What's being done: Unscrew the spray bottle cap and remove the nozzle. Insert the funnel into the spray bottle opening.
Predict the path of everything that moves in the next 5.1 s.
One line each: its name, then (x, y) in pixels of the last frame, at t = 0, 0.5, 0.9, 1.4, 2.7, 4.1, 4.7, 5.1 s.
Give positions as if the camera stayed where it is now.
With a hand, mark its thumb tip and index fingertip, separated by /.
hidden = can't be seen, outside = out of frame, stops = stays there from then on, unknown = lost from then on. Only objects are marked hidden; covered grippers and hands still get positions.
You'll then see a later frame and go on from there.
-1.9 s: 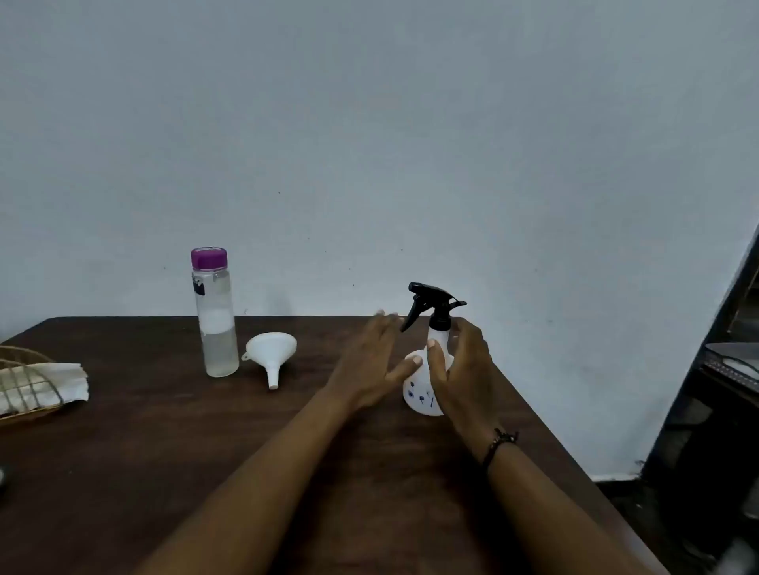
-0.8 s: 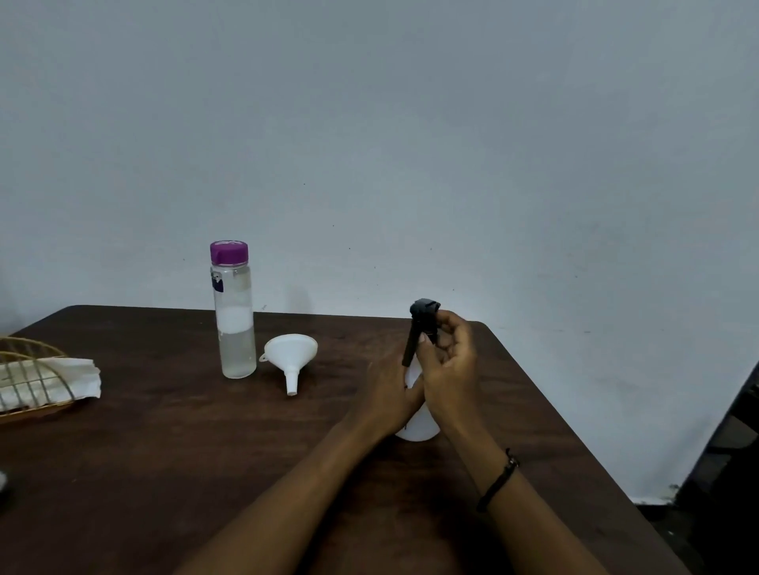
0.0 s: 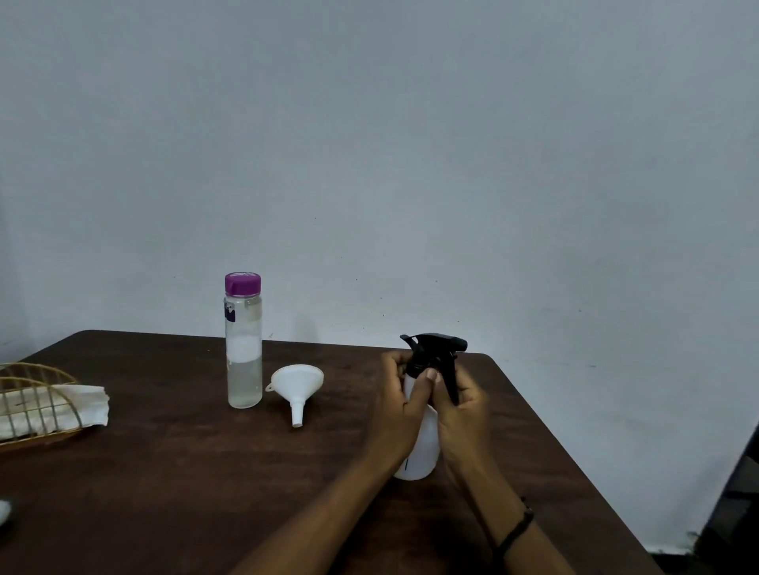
black spray nozzle with tube: (434, 354) (434, 353) (438, 353) (432, 348) (534, 264) (449, 426) stops
white spray bottle body: (419, 442) (414, 444) (420, 446) (419, 445) (411, 442) (380, 449) stops
left hand: (431, 370)/(421, 361) (406, 376)/(428, 358) (416, 372)/(421, 353) (422, 385)/(408, 353) (433, 399)/(405, 365) (310, 382)/(313, 382) (283, 416)/(284, 405) (287, 411)/(296, 401)
right hand: (428, 374)/(423, 360) (412, 370)/(417, 368) (421, 369)/(421, 362) (409, 366)/(414, 358) (501, 272)/(518, 263) (370, 373)/(370, 378) (299, 410)/(312, 400) (300, 407)/(314, 399)

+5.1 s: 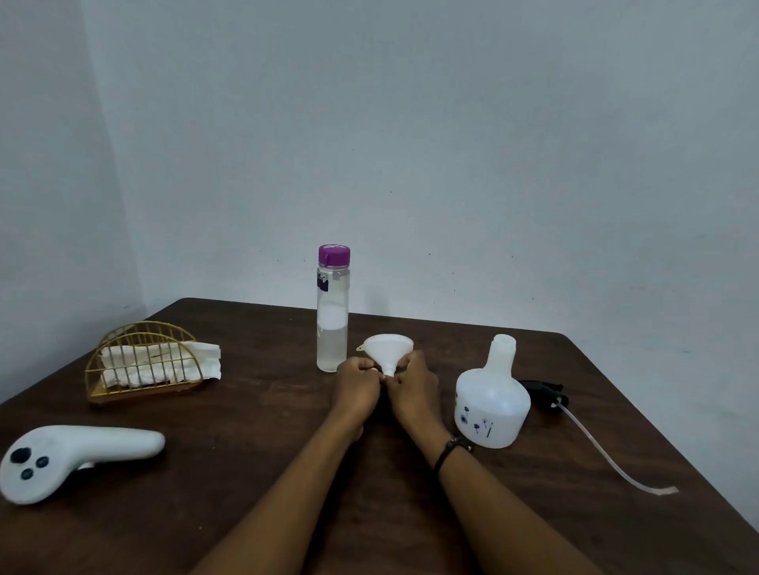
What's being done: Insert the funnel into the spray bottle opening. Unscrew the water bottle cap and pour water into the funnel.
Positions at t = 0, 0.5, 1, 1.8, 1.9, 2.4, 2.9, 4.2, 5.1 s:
white plastic funnel: (387, 351) (395, 332) (394, 338) (540, 289) (541, 295) (522, 301) (518, 312) stops
white spray bottle body: (492, 405) (492, 405) (492, 405) (507, 407) (508, 408) (504, 407) (501, 405) (495, 403) (495, 403)
left hand: (375, 376)/(383, 368) (400, 348)/(393, 332) (403, 360)/(378, 324) (508, 408)/(466, 356) (510, 411)/(468, 357) (509, 415)/(469, 360) (503, 417)/(470, 361) (343, 338)/(316, 315) (346, 329)/(337, 324)
right hand: (387, 374)/(400, 367) (403, 354)/(407, 347) (419, 342)/(412, 332) (578, 302)/(577, 298) (578, 306)/(576, 302) (563, 316)/(553, 313) (555, 333)/(549, 323) (365, 350)/(368, 333) (356, 349)/(351, 332)

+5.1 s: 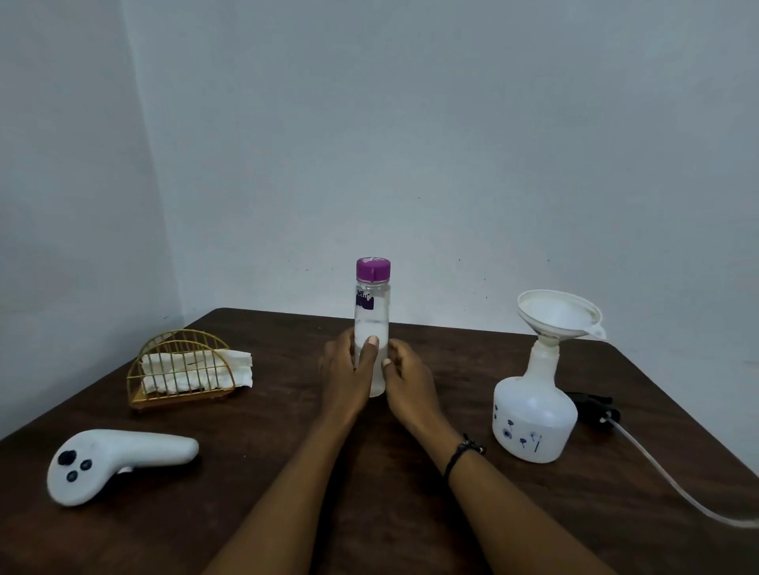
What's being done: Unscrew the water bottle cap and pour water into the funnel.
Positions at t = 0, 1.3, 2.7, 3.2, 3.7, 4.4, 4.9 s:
clear water bottle: (371, 336) (406, 369) (410, 370) (409, 370) (409, 369) (409, 366) (388, 357)
purple bottle cap: (374, 269) (414, 291) (420, 289) (414, 288) (416, 288) (430, 262) (426, 312)
left hand: (375, 336)/(366, 331) (419, 345)/(396, 319) (427, 350)/(402, 319) (425, 352)/(401, 322) (428, 352)/(399, 315) (429, 341)/(406, 319) (405, 332)/(382, 308)
right hand: (385, 357)/(380, 340) (409, 295)/(413, 271) (405, 292)/(425, 261) (412, 277)/(419, 257) (384, 291)/(423, 253) (406, 266)/(429, 230) (411, 314)/(429, 310)

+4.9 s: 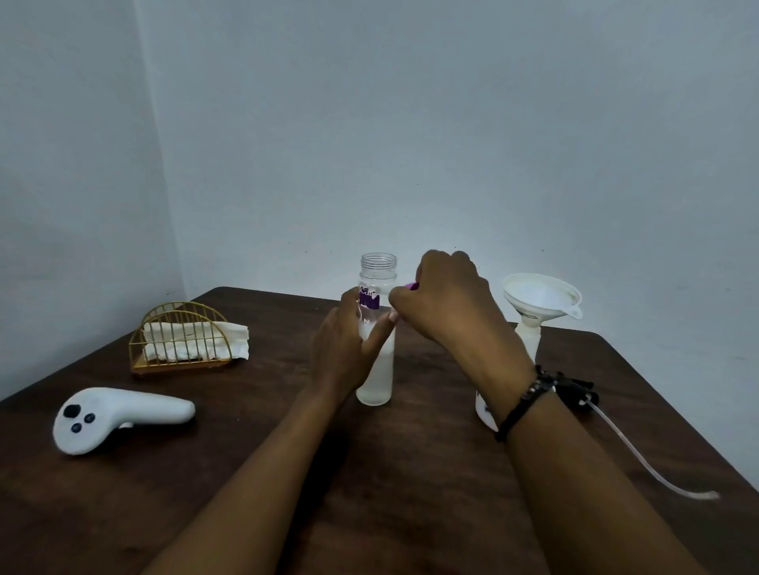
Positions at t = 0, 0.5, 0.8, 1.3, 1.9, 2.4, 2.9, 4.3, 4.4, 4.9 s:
white plastic funnel: (541, 299) (541, 299) (541, 299) (541, 299) (541, 299) (581, 299) (583, 299) (554, 298) (551, 296) (544, 295)
clear water bottle: (376, 332) (374, 333) (374, 334) (381, 341) (546, 388) (634, 429) (643, 436) (625, 418) (639, 399) (670, 344)
purple bottle cap: (412, 287) (412, 354) (412, 381) (431, 380) stops
left hand: (393, 309)/(373, 287) (388, 311)/(369, 297) (388, 312)/(370, 298) (395, 320)/(384, 299) (477, 337)/(480, 343) (594, 321)/(590, 359) (576, 304)/(594, 330) (489, 284)/(487, 303) stops
right hand: (399, 291)/(416, 287) (404, 366)/(408, 353) (407, 352)/(411, 338) (364, 321)/(378, 304) (520, 341)/(547, 332) (604, 383)/(642, 367) (620, 393)/(641, 367) (590, 387)/(631, 358) (600, 369)/(642, 342) (604, 326)/(624, 293)

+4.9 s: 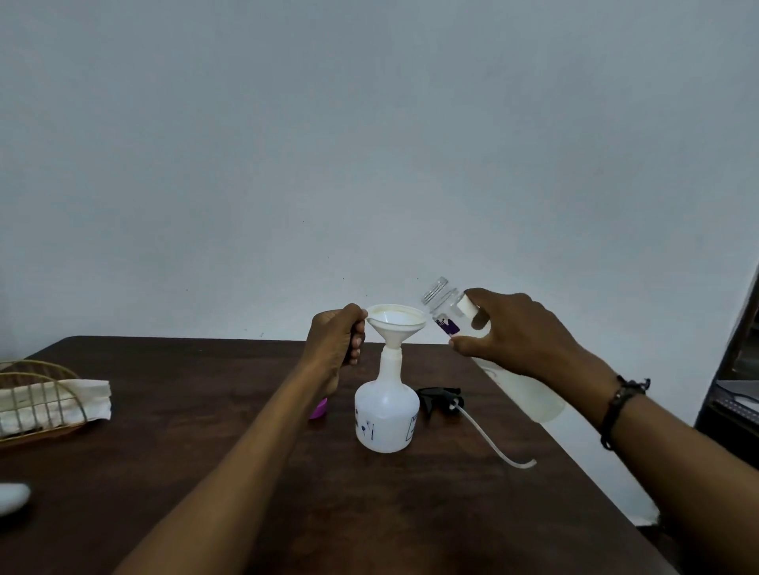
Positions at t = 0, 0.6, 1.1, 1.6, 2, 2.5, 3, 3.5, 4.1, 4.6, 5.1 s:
clear water bottle: (493, 351) (504, 338) (506, 331) (507, 325) (505, 323) (507, 316) (505, 304) (504, 293) (485, 260) (478, 248) (489, 261)
right hand: (450, 341)/(463, 314) (458, 340)/(466, 311) (460, 333)/(461, 302) (462, 330)/(463, 298) (463, 329)/(462, 296) (466, 328)/(463, 297) (467, 320)/(461, 291) (465, 308)/(449, 286) (463, 286)/(434, 275) (470, 270)/(439, 265) (480, 278)/(444, 263)

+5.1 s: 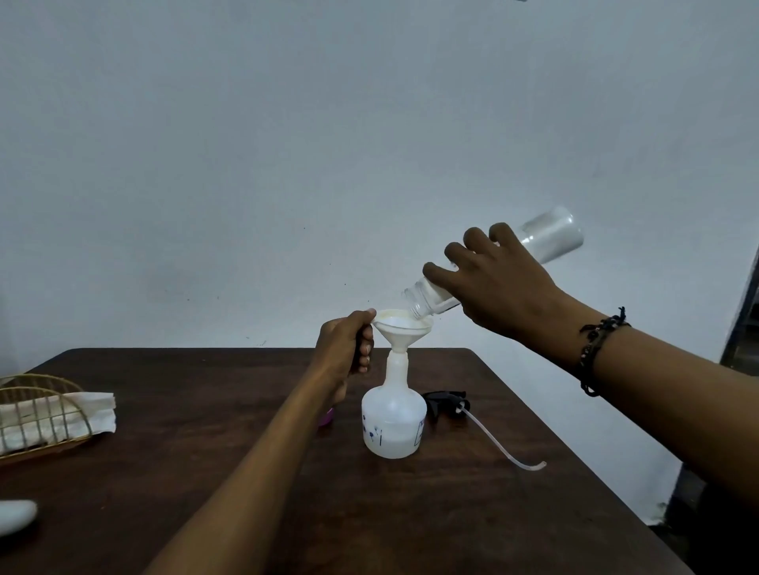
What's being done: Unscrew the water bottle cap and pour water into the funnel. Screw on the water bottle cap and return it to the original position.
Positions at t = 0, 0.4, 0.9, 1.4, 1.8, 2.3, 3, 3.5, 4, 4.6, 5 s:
clear water bottle: (493, 263) (494, 344) (401, 408) (346, 403) (337, 405) (338, 411) stops
purple bottle cap: (326, 417) (326, 417) (326, 417) (310, 375) (313, 309) (343, 333) (342, 334) (343, 334) stops
left hand: (373, 312)/(368, 338) (350, 304)/(356, 340) (348, 395)/(325, 372) (328, 378)/(319, 364) (308, 302)/(305, 297) (341, 337)/(341, 313) (352, 321)/(345, 309) (318, 311)/(330, 304) (336, 318)/(331, 316) (344, 327)/(330, 321) (339, 322)/(342, 322)
right hand: (486, 281)/(449, 267) (457, 330)/(473, 296) (373, 381)/(399, 363) (324, 384)/(360, 355) (312, 389)/(349, 355) (318, 388)/(349, 354) (320, 389)/(348, 354) (321, 392)/(349, 352) (321, 393)/(346, 360) (320, 395)/(345, 368) (322, 393)/(347, 368)

